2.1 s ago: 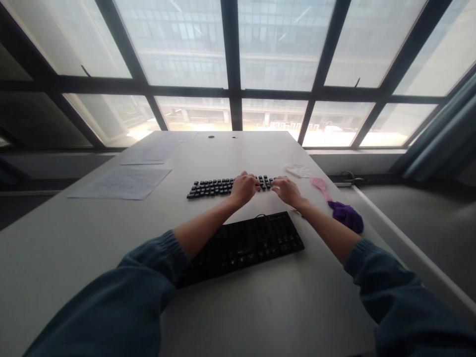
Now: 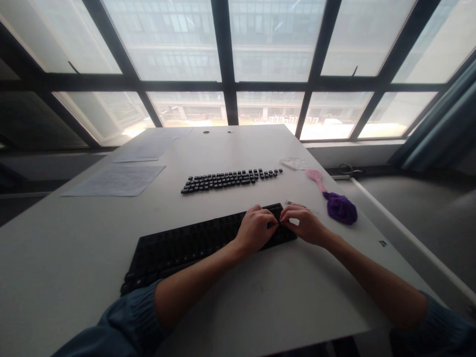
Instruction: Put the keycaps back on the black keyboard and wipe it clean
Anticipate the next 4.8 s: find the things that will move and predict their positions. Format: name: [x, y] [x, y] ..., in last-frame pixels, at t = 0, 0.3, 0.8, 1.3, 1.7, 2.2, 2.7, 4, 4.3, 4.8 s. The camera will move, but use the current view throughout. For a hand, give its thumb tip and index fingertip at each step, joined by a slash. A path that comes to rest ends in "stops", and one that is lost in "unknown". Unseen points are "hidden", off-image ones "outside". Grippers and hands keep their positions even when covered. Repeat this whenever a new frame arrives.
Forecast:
black keycap: hidden hidden hidden hidden hidden hidden hidden [248, 184] [247, 186] [246, 215]
black keycap: hidden hidden hidden hidden hidden hidden hidden [253, 183] [252, 184] [262, 200]
left hand: [278, 225]/[280, 226] [278, 225]/[278, 228] [279, 224]/[278, 228] [276, 220]/[277, 221] [278, 224]/[279, 225] [282, 226]/[279, 231] [282, 227]/[277, 233] [245, 183]/[246, 187] [247, 186]/[248, 188] [245, 217]/[246, 217]
right hand: [283, 222]/[284, 227] [284, 223]/[284, 228] [285, 225]/[285, 229] [285, 225]/[284, 228] [284, 224]/[284, 229] [286, 225]/[287, 229] [285, 224]/[289, 230] [253, 184]/[252, 185] [254, 184]/[252, 186] [261, 200]/[260, 198]

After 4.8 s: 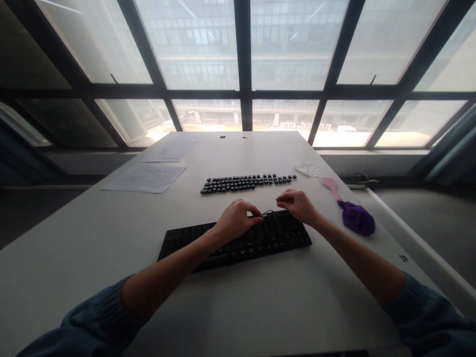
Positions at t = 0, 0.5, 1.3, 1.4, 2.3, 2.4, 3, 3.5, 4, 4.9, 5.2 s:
black keycap: [263, 217] [255, 231] stops
black keycap: [277, 203] [284, 227] [284, 229] [284, 229] [285, 229] [285, 229] [285, 230] hidden hidden hidden hidden
left hand: [262, 219]/[262, 219] [253, 234]/[254, 234] [256, 238]/[256, 241] [255, 238]/[255, 241] [254, 238]/[255, 240] [254, 238]/[254, 240] [256, 236]/[254, 242] [254, 236]/[254, 243] [253, 234]/[253, 237] [256, 236]/[255, 243] [256, 236]/[256, 241]
right hand: [277, 204]/[275, 201] [286, 228]/[284, 229] [285, 230]/[284, 232] [285, 230]/[285, 233] [288, 230]/[288, 236] [288, 231]/[288, 236] [287, 231]/[290, 238] [260, 249]/[253, 235] [261, 247]/[254, 232] [261, 250]/[254, 235] [262, 251]/[254, 235]

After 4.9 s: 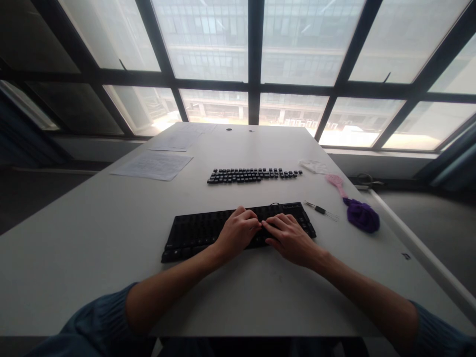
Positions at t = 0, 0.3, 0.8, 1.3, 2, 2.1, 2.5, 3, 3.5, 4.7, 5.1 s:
black keycap: hidden hidden hidden hidden hidden hidden hidden hidden hidden [256, 178] [237, 202]
black keycap: hidden hidden hidden hidden hidden hidden hidden hidden hidden [260, 179] [245, 200]
left hand: [261, 225]/[260, 232] [262, 225]/[261, 231] [260, 227]/[261, 230] [260, 227]/[263, 228] [261, 228]/[261, 232] [261, 229]/[260, 234] [260, 228]/[260, 232] [256, 220]/[258, 223] [238, 190]/[241, 187] [255, 179]/[256, 180] [238, 203]/[238, 202]
right hand: [267, 239]/[260, 224] [267, 240]/[260, 225] [266, 240]/[260, 224] [267, 235]/[261, 224] [266, 239]/[261, 223] [266, 239]/[261, 224] [265, 238]/[261, 224] [265, 236]/[262, 228] [269, 193]/[266, 190] [262, 181]/[260, 182] [249, 201]/[248, 202]

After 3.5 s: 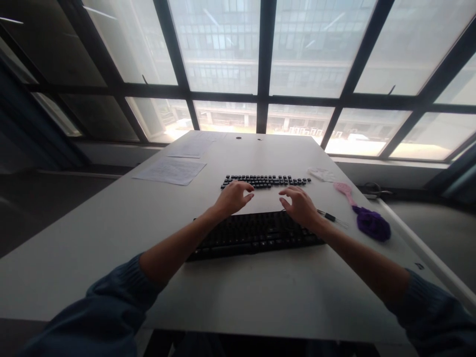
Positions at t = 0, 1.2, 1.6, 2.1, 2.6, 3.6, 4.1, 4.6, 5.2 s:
black keycap: hidden [267, 184] [252, 206] [258, 229] [259, 232] [259, 232] [259, 234] [260, 234] hidden
black keycap: hidden [271, 185] [259, 205] [263, 230] [262, 231] [263, 231] [263, 232] [263, 232] hidden
left hand: [252, 195]/[254, 192] [266, 185]/[267, 186] [252, 207]/[252, 206] [257, 230]/[259, 230] [259, 233]/[260, 234] [260, 233]/[260, 235] [261, 236]/[260, 240] [260, 235]/[260, 239] [251, 192]/[252, 190]
right hand: [281, 198]/[278, 196] [272, 187]/[271, 188] [263, 206]/[262, 206] [266, 231]/[265, 232] [266, 231]/[263, 233] [266, 232]/[264, 235] [267, 235]/[264, 238] [267, 236]/[265, 238] [269, 193]/[267, 192]

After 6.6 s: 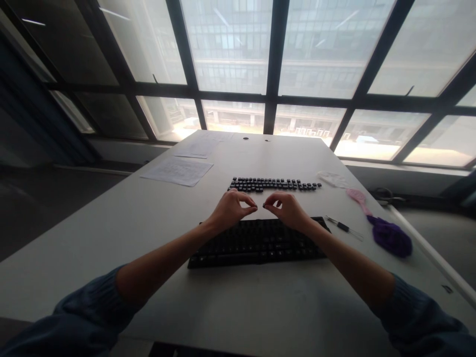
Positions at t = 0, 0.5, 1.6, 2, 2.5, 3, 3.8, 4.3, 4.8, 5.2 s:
black keycap: [257, 207] [256, 238] [255, 240] [256, 241] [255, 242] [256, 242] [255, 242] hidden hidden hidden
black keycap: [263, 206] [260, 238] [258, 240] [259, 240] [259, 241] [260, 242] [261, 242] hidden hidden hidden
left hand: [258, 208]/[258, 209] [256, 238]/[256, 238] [254, 242]/[257, 245] [255, 243]/[257, 246] [256, 244]/[257, 247] [254, 244]/[255, 247] [254, 238]/[258, 238] [251, 192]/[253, 189] [259, 190]/[259, 191] [258, 190]/[260, 192]
right hand: [266, 207]/[266, 207] [263, 238]/[259, 239] [261, 242]/[260, 244] [269, 242]/[260, 246] [269, 238]/[260, 247] [269, 238]/[263, 247] [269, 234]/[259, 236] [269, 193]/[266, 192] [262, 190]/[261, 190] [263, 192]/[261, 193]

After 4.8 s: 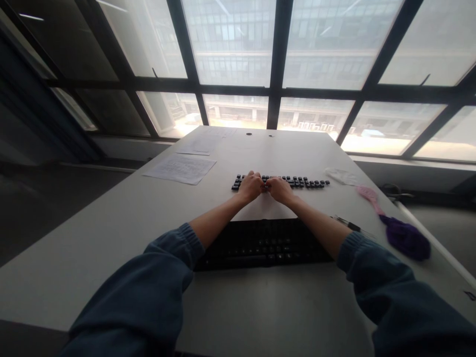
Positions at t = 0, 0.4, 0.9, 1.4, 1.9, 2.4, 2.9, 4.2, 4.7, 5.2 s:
black keycap: [263, 189] [264, 190] [251, 225] [247, 242] [248, 242] [249, 245] [250, 246] [250, 247] hidden hidden
black keycap: [267, 189] [268, 190] [257, 225] [253, 241] [253, 242] [253, 245] [254, 245] [254, 246] hidden hidden
left hand: [264, 188]/[264, 190] [264, 188]/[266, 190] [250, 226]/[251, 226] [248, 242]/[248, 244] [249, 243]/[249, 245] [249, 246]/[250, 249] [250, 247]/[250, 251] [250, 246]/[248, 251] [243, 225]/[244, 225] [252, 189]/[254, 188]
right hand: [267, 188]/[266, 189] [268, 190]/[267, 191] [258, 226]/[258, 227] [256, 241]/[254, 244] [255, 243]/[254, 245] [257, 244]/[256, 248] [256, 245]/[257, 250] [255, 247]/[257, 253] [261, 228]/[257, 229] [262, 188]/[260, 188]

